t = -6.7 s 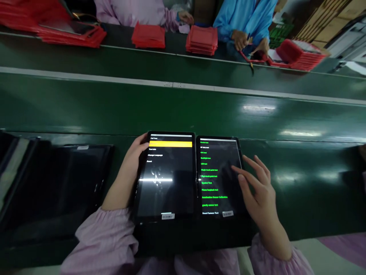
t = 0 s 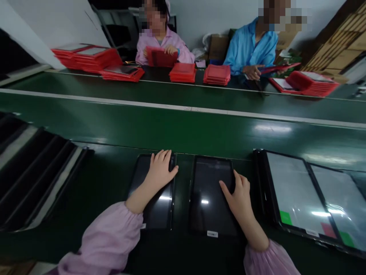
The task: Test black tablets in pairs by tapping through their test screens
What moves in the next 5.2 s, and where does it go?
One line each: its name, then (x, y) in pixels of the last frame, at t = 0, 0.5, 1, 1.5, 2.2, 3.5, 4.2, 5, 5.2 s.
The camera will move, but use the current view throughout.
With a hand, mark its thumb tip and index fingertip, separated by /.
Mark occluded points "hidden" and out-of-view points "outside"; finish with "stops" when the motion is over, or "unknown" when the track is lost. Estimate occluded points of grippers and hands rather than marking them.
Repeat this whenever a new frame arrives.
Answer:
black tablet: (153, 192) (153, 191) (159, 194) (160, 196) (161, 194) (186, 190) (183, 186) stops
black tablet: (213, 196) (212, 199) (211, 199) (211, 198) (212, 197) (233, 190) stops
left hand: (174, 165)/(171, 153) (175, 160)/(172, 155) (180, 164)/(177, 158) (181, 165)/(178, 159) (179, 165)/(178, 159) (173, 168)/(165, 155) (160, 192)/(150, 175) (169, 210)/(157, 181) (172, 213)/(159, 181)
right hand: (220, 180)/(228, 168) (223, 174)/(228, 169) (222, 176)/(228, 169) (223, 176)/(227, 169) (222, 176)/(227, 168) (253, 196)/(245, 190) (255, 199)/(251, 182) (245, 223)/(234, 224) (250, 214)/(239, 208)

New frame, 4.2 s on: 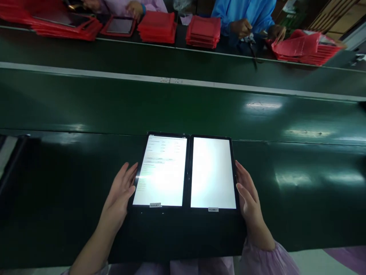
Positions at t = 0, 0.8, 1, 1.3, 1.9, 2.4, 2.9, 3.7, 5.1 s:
left hand: (133, 180)/(124, 162) (146, 197)/(130, 168) (150, 198)/(134, 167) (143, 178)/(136, 163) (134, 193)/(136, 171) (134, 193)/(135, 169) (137, 193)/(137, 170) (126, 166)/(126, 164) (132, 156)/(118, 172)
right hand: (236, 181)/(234, 163) (223, 204)/(212, 206) (229, 196)/(218, 191) (225, 202)/(214, 197) (204, 205)/(195, 202) (213, 200)/(202, 198) (207, 201)/(197, 200) (232, 168)/(223, 166) (209, 174)/(204, 181)

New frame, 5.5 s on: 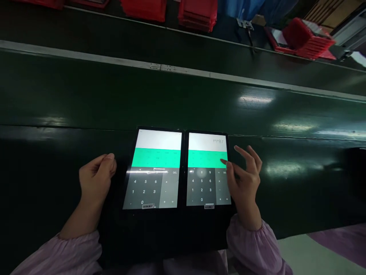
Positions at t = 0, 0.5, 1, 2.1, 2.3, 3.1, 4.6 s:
left hand: (116, 157)/(104, 172) (116, 154)/(110, 162) (130, 146)/(131, 137) (136, 163)/(136, 139) (138, 164)/(135, 138) (132, 160)/(134, 141) (136, 141)/(137, 129)
right hand: (224, 162)/(214, 162) (226, 160)/(216, 161) (207, 163)/(197, 162) (152, 176)/(142, 172) (173, 161)/(165, 161) (183, 157)/(176, 153) (217, 156)/(205, 152)

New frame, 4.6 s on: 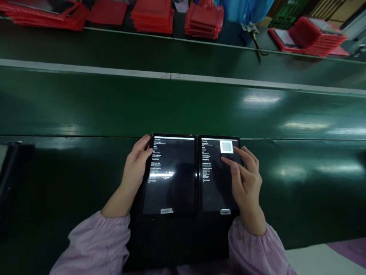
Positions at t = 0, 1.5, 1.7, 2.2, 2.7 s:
left hand: (152, 147)/(152, 136) (153, 142)/(154, 132) (155, 143)/(154, 131) (148, 155)/(149, 146) (144, 157)/(145, 151)
right hand: (231, 162)/(219, 157) (232, 154)/(224, 147) (237, 155)/(225, 151) (226, 160)/(216, 158) (250, 162)/(236, 158)

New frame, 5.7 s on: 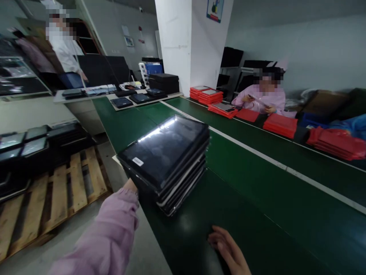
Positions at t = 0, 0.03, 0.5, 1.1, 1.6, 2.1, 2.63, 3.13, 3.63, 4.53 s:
black tablet: hidden hidden (186, 167) (240, 223) outside outside outside outside outside outside
black tablet: hidden hidden hidden (193, 232) outside (236, 247) (235, 248) (241, 249) (249, 256) (264, 267)
stack of black tablets: hidden hidden (190, 200) (169, 176) stops
right hand: (217, 237)/(207, 229) (216, 234)/(207, 225) (251, 234)/(223, 200) outside/(261, 223) outside outside outside outside outside outside

